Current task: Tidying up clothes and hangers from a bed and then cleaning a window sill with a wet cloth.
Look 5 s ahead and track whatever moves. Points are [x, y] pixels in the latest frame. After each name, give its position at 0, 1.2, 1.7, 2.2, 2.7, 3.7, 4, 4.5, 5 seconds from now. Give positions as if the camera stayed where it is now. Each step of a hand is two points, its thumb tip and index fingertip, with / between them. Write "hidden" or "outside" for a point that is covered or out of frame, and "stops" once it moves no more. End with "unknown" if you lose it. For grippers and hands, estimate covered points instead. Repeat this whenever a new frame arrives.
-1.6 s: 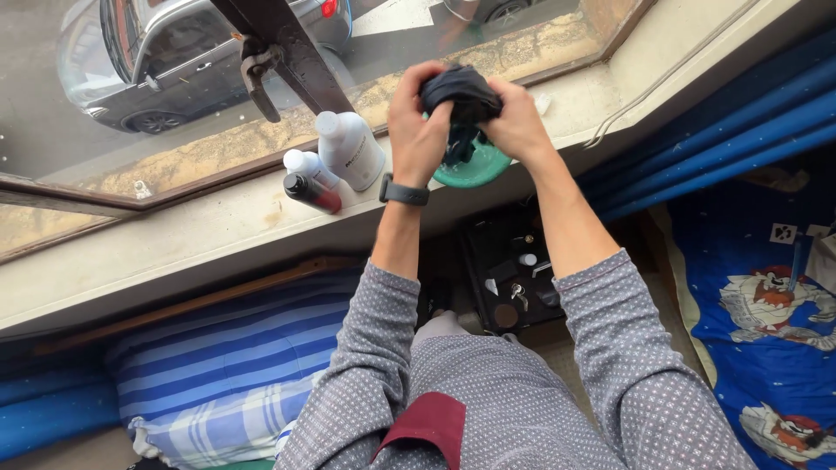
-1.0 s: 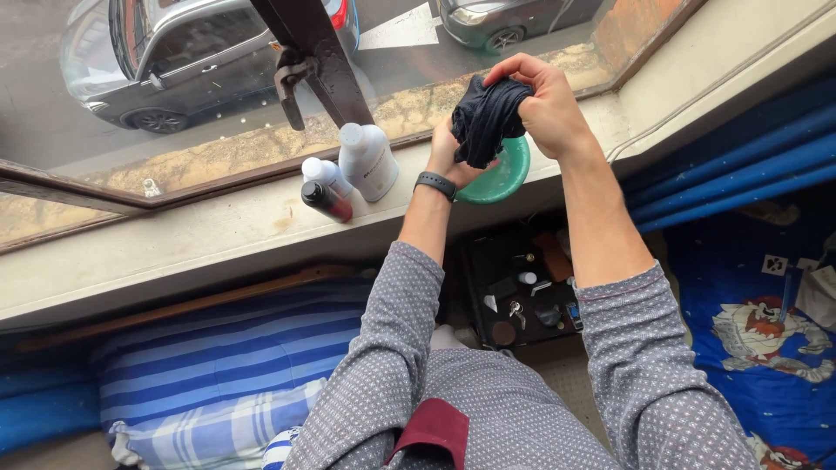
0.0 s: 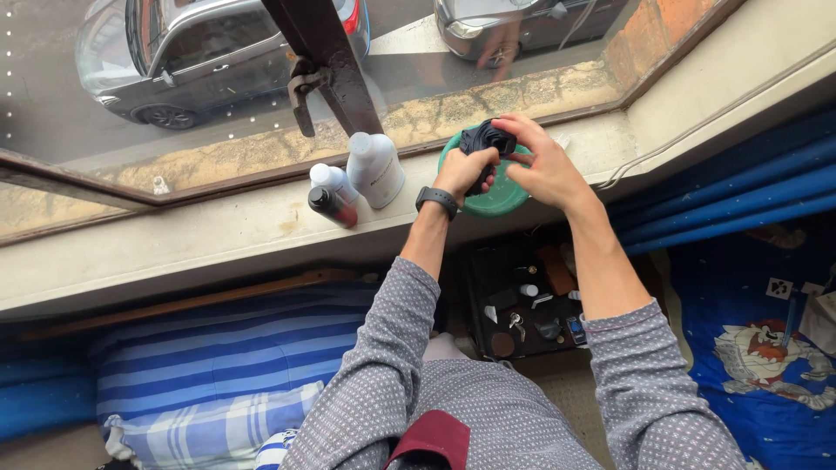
dark navy cloth: [485, 144] [486, 140] [481, 152] [489, 157] [485, 159] [493, 158] [491, 141] [482, 165] [485, 154]
left hand: [498, 162]/[496, 167] [497, 167]/[491, 165] [494, 179]/[487, 176] [486, 173]/[484, 145] [497, 161]/[503, 172] [482, 166]/[490, 142] [499, 162]/[487, 154] [496, 187]/[483, 174] [480, 161]/[481, 159]
right hand: [515, 166]/[492, 121] [508, 146]/[480, 126] [496, 134]/[494, 138] [504, 165]/[491, 143] [507, 141]/[485, 131] [508, 160]/[506, 152] [516, 147]/[506, 128] [488, 131]/[491, 142] [507, 156]/[510, 160]

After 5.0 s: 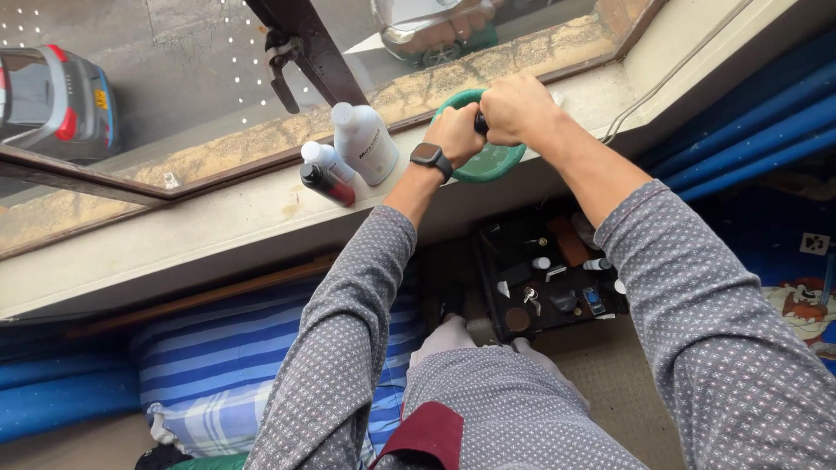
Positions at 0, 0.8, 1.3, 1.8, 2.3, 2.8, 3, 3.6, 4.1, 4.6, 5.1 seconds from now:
dark navy cloth: [481, 124] [476, 92] [479, 127] [487, 121] [490, 123] [496, 117] [497, 105] [472, 95] [469, 85] [393, 235] [405, 319]
left hand: [476, 133]/[477, 130] [488, 113]/[478, 108] [489, 140]/[477, 142] [491, 142]/[487, 138] [475, 129]/[479, 117] [488, 110]/[484, 107] [476, 115]/[479, 102] [474, 114]/[461, 109] [472, 99]/[451, 65] [388, 219]/[390, 208] [395, 307]/[394, 305]
right hand: [502, 124]/[506, 127] [502, 107]/[489, 90] [483, 96]/[457, 107] [486, 102]/[500, 106] [518, 124]/[517, 129] [503, 134]/[511, 133] [497, 129]/[500, 119] [488, 126]/[496, 112] [607, 272]/[598, 249] [555, 362]/[560, 351] [481, 264]/[510, 239]

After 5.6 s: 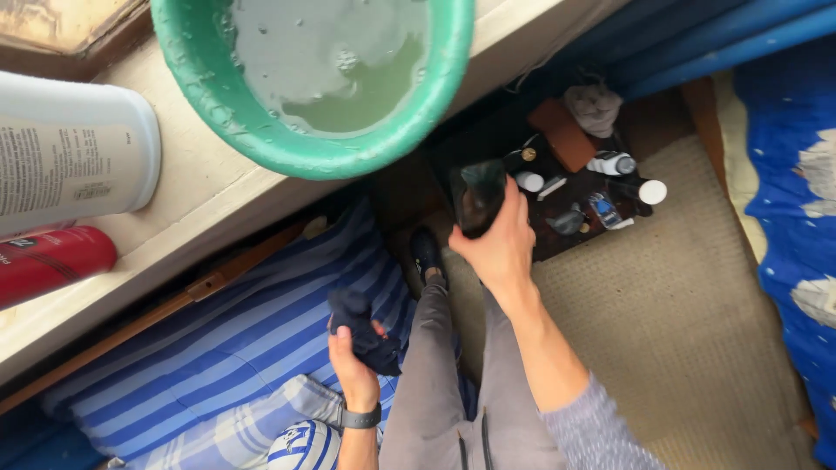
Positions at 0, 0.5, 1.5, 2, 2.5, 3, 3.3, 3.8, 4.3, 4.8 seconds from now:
dark navy cloth: [362, 332] [460, 251] [420, 301] [459, 125] [446, 199] [505, 315] [433, 313] [432, 276] [418, 284] [451, 272]
black smartphone: [478, 197] [477, 295] [460, 296] [494, 297] [527, 286] [511, 252] [450, 187] [445, 162] [437, 167] [485, 167]
left hand: [351, 322]/[364, 314] [454, 269]/[460, 249] [402, 287]/[394, 262] [465, 151]/[470, 131] [449, 204]/[443, 190] [505, 336]/[514, 316] [437, 312]/[432, 296] [416, 270]/[412, 257] [401, 275]/[401, 266] [436, 287]/[428, 257]
right hand: [456, 230]/[506, 174] [450, 324]/[483, 254] [455, 336]/[475, 271] [475, 335]/[503, 293] [529, 290]/[510, 262] [537, 250]/[511, 221] [454, 209]/[457, 174] [456, 169]/[458, 157] [441, 188]/[450, 167] [461, 286]/[455, 241]

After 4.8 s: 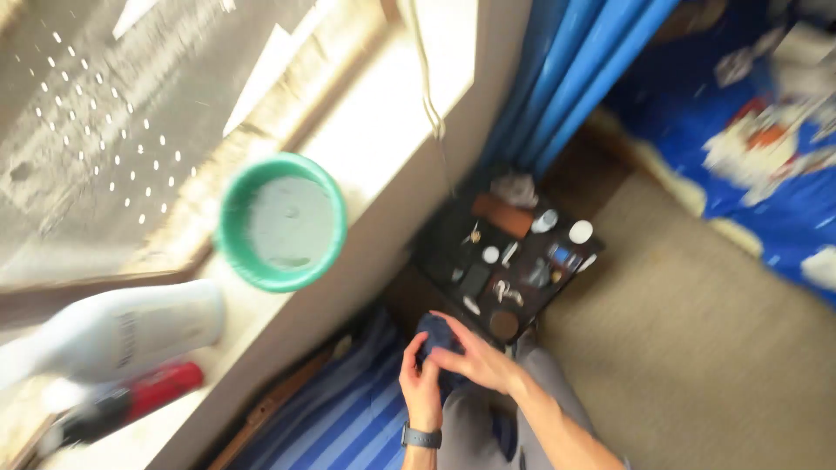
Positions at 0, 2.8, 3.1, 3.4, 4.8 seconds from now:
dark navy cloth: [438, 339] outside outside hidden hidden
left hand: [434, 357]/[422, 335] outside outside unknown
right hand: [436, 343]/[430, 314] outside outside unknown

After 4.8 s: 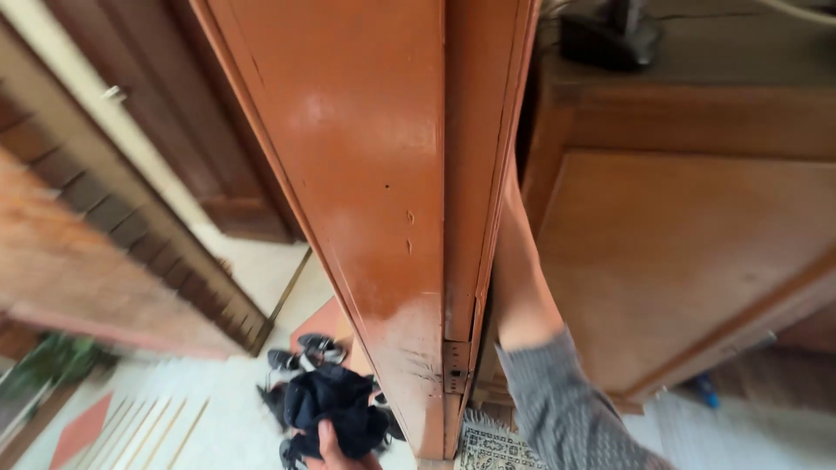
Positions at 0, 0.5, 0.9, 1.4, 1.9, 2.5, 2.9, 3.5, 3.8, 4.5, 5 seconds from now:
dark navy cloth: hidden hidden [593, 461] outside outside outside outside outside outside outside outside
right hand: [510, 181]/[484, 158] [510, 301]/[497, 266] outside/[634, 460] outside outside outside outside outside outside outside outside

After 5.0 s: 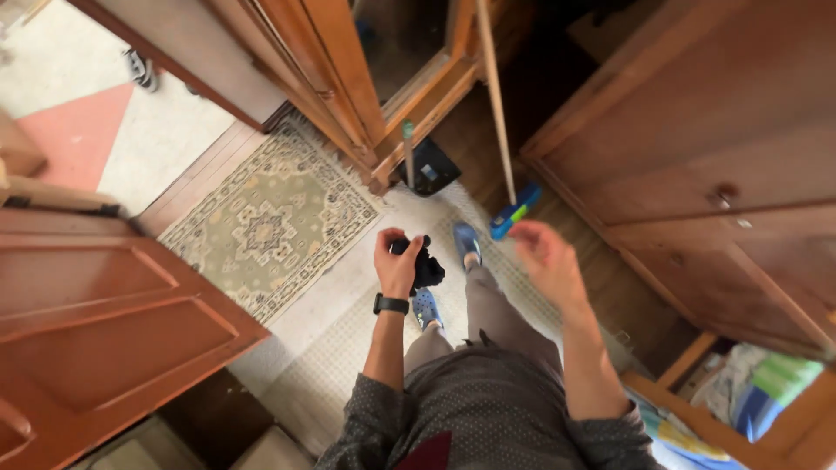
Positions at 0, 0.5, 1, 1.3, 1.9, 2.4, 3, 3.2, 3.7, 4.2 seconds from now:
dark navy cloth: [422, 264] [425, 179] [435, 206] [422, 242] [320, 339] [124, 272] outside outside outside outside
broom with blue head and wooden handle: [496, 104] [487, 55] [511, 79] [496, 96] [362, 155] [170, 97] outside outside outside outside
black dustpan with long green-tipped handle: [426, 166] [426, 166] [431, 171] [421, 193] [332, 259] [208, 223] [85, 143] [52, 118] [1, 114] outside
left hand: [419, 236]/[402, 234] [429, 155]/[393, 130] [432, 184]/[421, 170] [410, 217]/[394, 209] [291, 325]/[280, 326] [91, 263]/[84, 265] outside outside outside outside
right hand: [516, 245]/[512, 227] [484, 42]/[510, 8] [481, 42]/[490, 64] [465, 69]/[477, 93] [301, 126]/[325, 141] [68, 61]/[89, 72] outside outside outside outside

